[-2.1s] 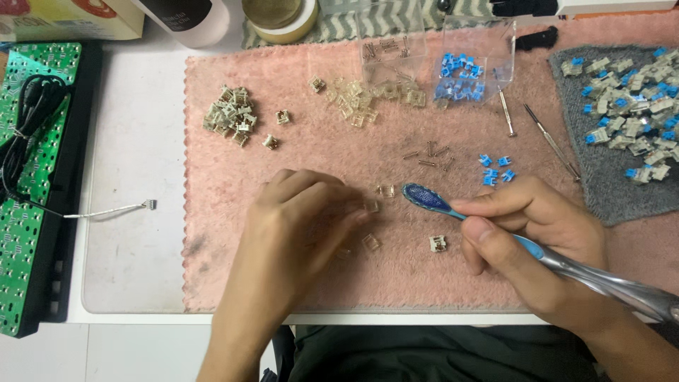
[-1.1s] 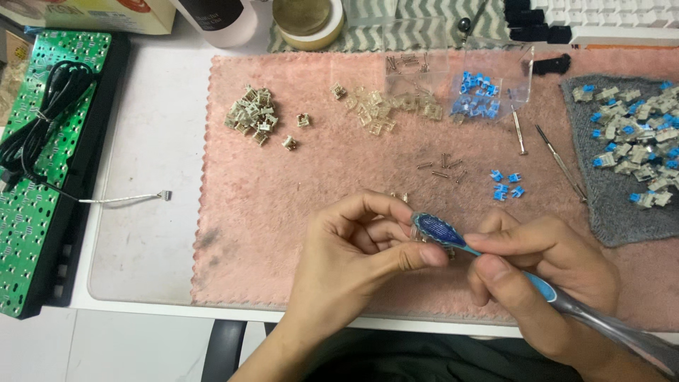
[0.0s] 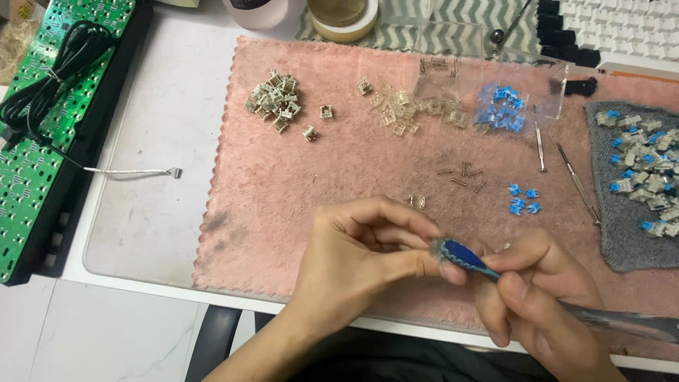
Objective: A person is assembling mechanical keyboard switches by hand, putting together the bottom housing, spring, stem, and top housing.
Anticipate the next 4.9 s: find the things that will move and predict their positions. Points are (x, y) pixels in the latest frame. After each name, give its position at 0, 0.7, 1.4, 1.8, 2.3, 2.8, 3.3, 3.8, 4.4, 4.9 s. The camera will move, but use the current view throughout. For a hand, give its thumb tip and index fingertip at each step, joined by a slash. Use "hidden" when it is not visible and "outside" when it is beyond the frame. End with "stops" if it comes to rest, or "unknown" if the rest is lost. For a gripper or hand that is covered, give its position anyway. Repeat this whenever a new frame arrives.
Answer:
blue and silver toothbrush: (557, 308) (575, 308) (575, 310) (544, 306) (592, 277) (587, 277) (580, 282) (600, 282) (595, 289) (575, 280)
clear switch top housing: (437, 249) (448, 243) hidden hidden (391, 217) (391, 221) (392, 225) hidden hidden hidden
left hand: (451, 271)/(440, 244) (452, 271)/(459, 234) (453, 257)/(467, 208) (438, 234)/(459, 180) (401, 235)/(399, 222) (413, 212)/(405, 190) (410, 201)/(411, 190) (461, 286)/(460, 183) (466, 294)/(459, 193) (452, 264)/(459, 207)
right hand: (512, 286)/(492, 275) (521, 290)/(507, 271) (518, 277)/(501, 255) (489, 269)/(485, 246) (528, 233)/(516, 213) (522, 234)/(510, 213) (513, 241)/(500, 223) (515, 276)/(495, 267) (504, 279)/(497, 269) (498, 269)/(480, 258)

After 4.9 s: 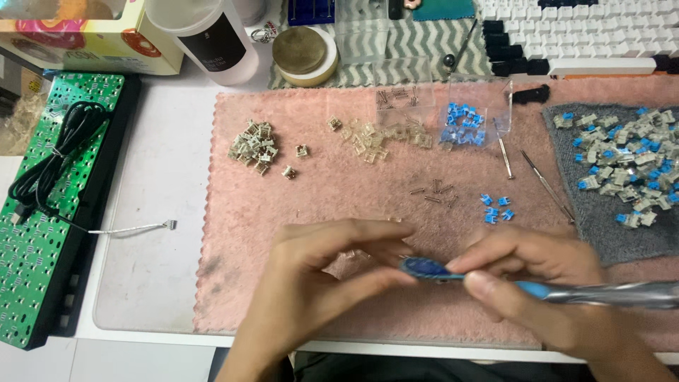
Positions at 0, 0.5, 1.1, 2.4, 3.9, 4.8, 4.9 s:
blue and silver toothbrush: (539, 290) (547, 302) (537, 311) (636, 268) outside stops
clear switch top housing: (395, 219) (398, 219) hidden hidden hidden (361, 226) (361, 226)
beige switch bottom housing: (441, 276) (441, 276) (441, 276) (441, 276) (441, 276) (435, 293) (422, 289)
left hand: (413, 292)/(412, 237) (382, 234)/(391, 213) (420, 256)/(441, 221) (391, 210)/(395, 196) (387, 258)/(416, 248) (435, 310)/(438, 300) (421, 307)/(424, 300)
right hand: (472, 285)/(455, 276) (489, 286)/(465, 249) (481, 281)/(457, 248) (579, 233)/(558, 207) (577, 289)/(558, 258) (497, 263)/(494, 242) (484, 230)/(480, 223)

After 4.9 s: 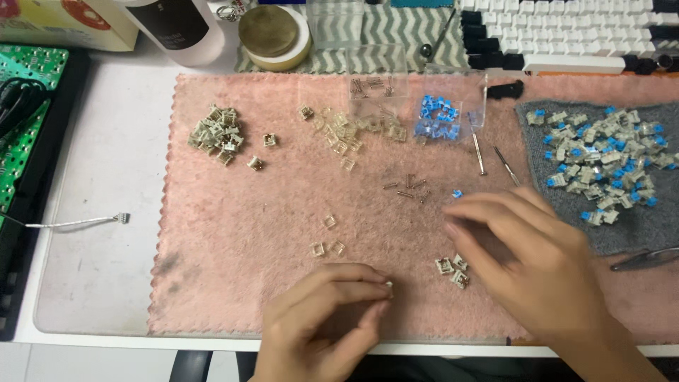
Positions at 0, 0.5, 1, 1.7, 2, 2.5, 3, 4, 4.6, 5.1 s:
clear switch top housing: (338, 248) (338, 248) (338, 248) (338, 248) (338, 248) (335, 250) (368, 249) (411, 259) stops
beige switch bottom housing: (388, 288) (324, 263) (314, 260) (326, 270) (327, 268) (323, 261) (320, 265) (309, 268) (315, 270) (326, 267)
small metal spring: (422, 199) (409, 205) (386, 218) (318, 269) (307, 271) (300, 266) (308, 265) stops
blue switch stem: hidden hidden hidden hidden hidden hidden hidden (464, 212) (451, 215) (407, 254)
left hand: (384, 308)/(388, 301) (309, 282)/(306, 267) (304, 283)/(283, 253) (315, 295)/(289, 248) (316, 296)/(293, 251) (311, 291)/(288, 246) (317, 286)/(294, 250) (317, 283)/(291, 252) (320, 279)/(297, 256) (322, 286)/(303, 258)
right hand: (452, 229)/(448, 221) (423, 214)/(422, 198) (407, 228)/(408, 221) (349, 283)/(347, 268) (332, 290)/(326, 268) (338, 271)/(324, 261) (371, 262)/(365, 261) (468, 230)/(473, 207) (467, 228)/(453, 213) (422, 271)/(408, 259)

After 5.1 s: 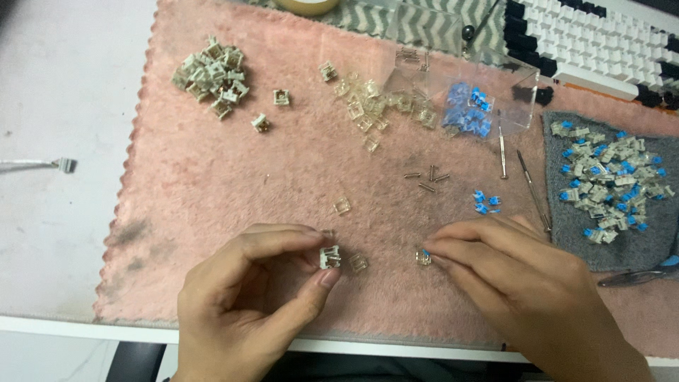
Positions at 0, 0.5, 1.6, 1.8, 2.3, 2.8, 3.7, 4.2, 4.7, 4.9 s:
beige switch bottom housing: (330, 257) (327, 266) (327, 265) (327, 265) (327, 266) (329, 266) stops
small metal spring: (333, 259) (333, 268) (334, 266) (334, 268) (334, 268) (336, 268) (336, 270) stops
left hand: (335, 282)/(318, 248) (331, 286)/(321, 256) (332, 288)/(321, 257) (333, 287)/(322, 256) (332, 287)/(321, 257) (334, 287)/(323, 257) (332, 288)/(323, 259) (334, 290)/(324, 261) (334, 288)/(326, 261) (336, 288)/(326, 275)
right hand: (440, 273)/(427, 259) (442, 279)/(429, 263) (435, 275)/(429, 272) (435, 275)/(429, 271) (429, 273)/(427, 275) (434, 266)/(431, 269) (430, 260)/(428, 273) (424, 266)/(425, 263) (424, 277)/(410, 254) (423, 271)/(420, 251)

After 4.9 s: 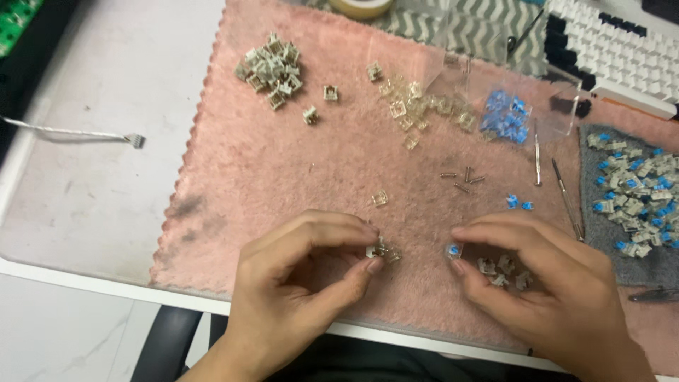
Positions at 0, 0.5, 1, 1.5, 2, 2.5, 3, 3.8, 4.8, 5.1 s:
clear switch top housing: (454, 251) (427, 251) (429, 247) (394, 243) (396, 247) (389, 246) (392, 255) (384, 251) (394, 270) (391, 271)
beige switch bottom housing: (376, 250) (375, 252) (359, 238) (359, 239) (362, 243) (365, 245) (368, 247) (372, 253) (379, 268) (381, 270)
small metal spring: (383, 253) (376, 249) (369, 246) (369, 246) (372, 249) (375, 251) (378, 252) hidden hidden hidden
blue switch stem: (453, 250) (427, 251) (430, 247) (393, 242) (395, 246) (389, 246) (393, 255) (388, 250) (396, 270) (395, 271)
left hand: (380, 267)/(372, 253) (366, 261)/(373, 253) (358, 263)/(353, 230) (358, 266)/(351, 224) (361, 271)/(353, 229) (363, 275)/(356, 231) (369, 278)/(358, 236) (375, 278)/(365, 246) (372, 291)/(364, 256) (371, 287)/(369, 262)
right hand: (457, 263)/(457, 243) (425, 269)/(415, 249) (423, 267)/(421, 234) (388, 264)/(408, 239) (387, 268)/(420, 245) (381, 268)/(413, 246) (380, 275)/(417, 254) (392, 268)/(394, 233) (408, 295)/(421, 253) (399, 293)/(427, 261)

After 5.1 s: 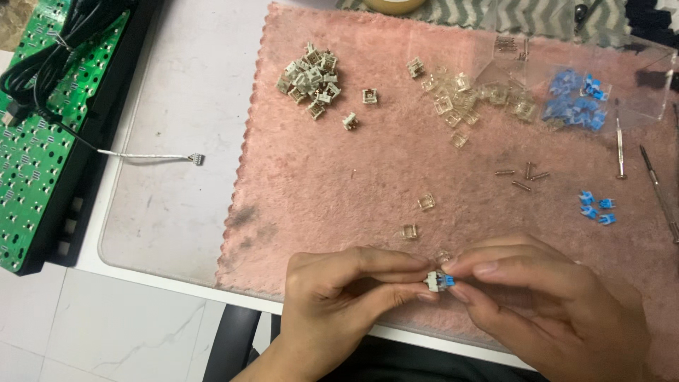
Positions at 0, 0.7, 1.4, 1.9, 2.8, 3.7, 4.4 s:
clear switch top housing: (445, 281) (448, 291) (447, 298) (445, 292) (435, 283) (432, 284) (438, 277)
beige switch bottom housing: (433, 281) (437, 291) (438, 298) (436, 292) (433, 276) stops
blue switch stem: (449, 281) (451, 292) (449, 298) (446, 292) (436, 288) (432, 288) (442, 278)
left hand: (423, 299)/(420, 273) (427, 307)/(428, 277) (431, 318)/(430, 288) (430, 310)/(428, 285) (422, 290)/(430, 269) (423, 296)/(424, 284) (428, 299)/(425, 267)
right hand: (454, 303)/(484, 273) (467, 307)/(460, 287) (461, 310)/(468, 288) (475, 304)/(456, 297) (449, 313)/(445, 290) (442, 294)/(445, 273) (450, 288)/(447, 270)

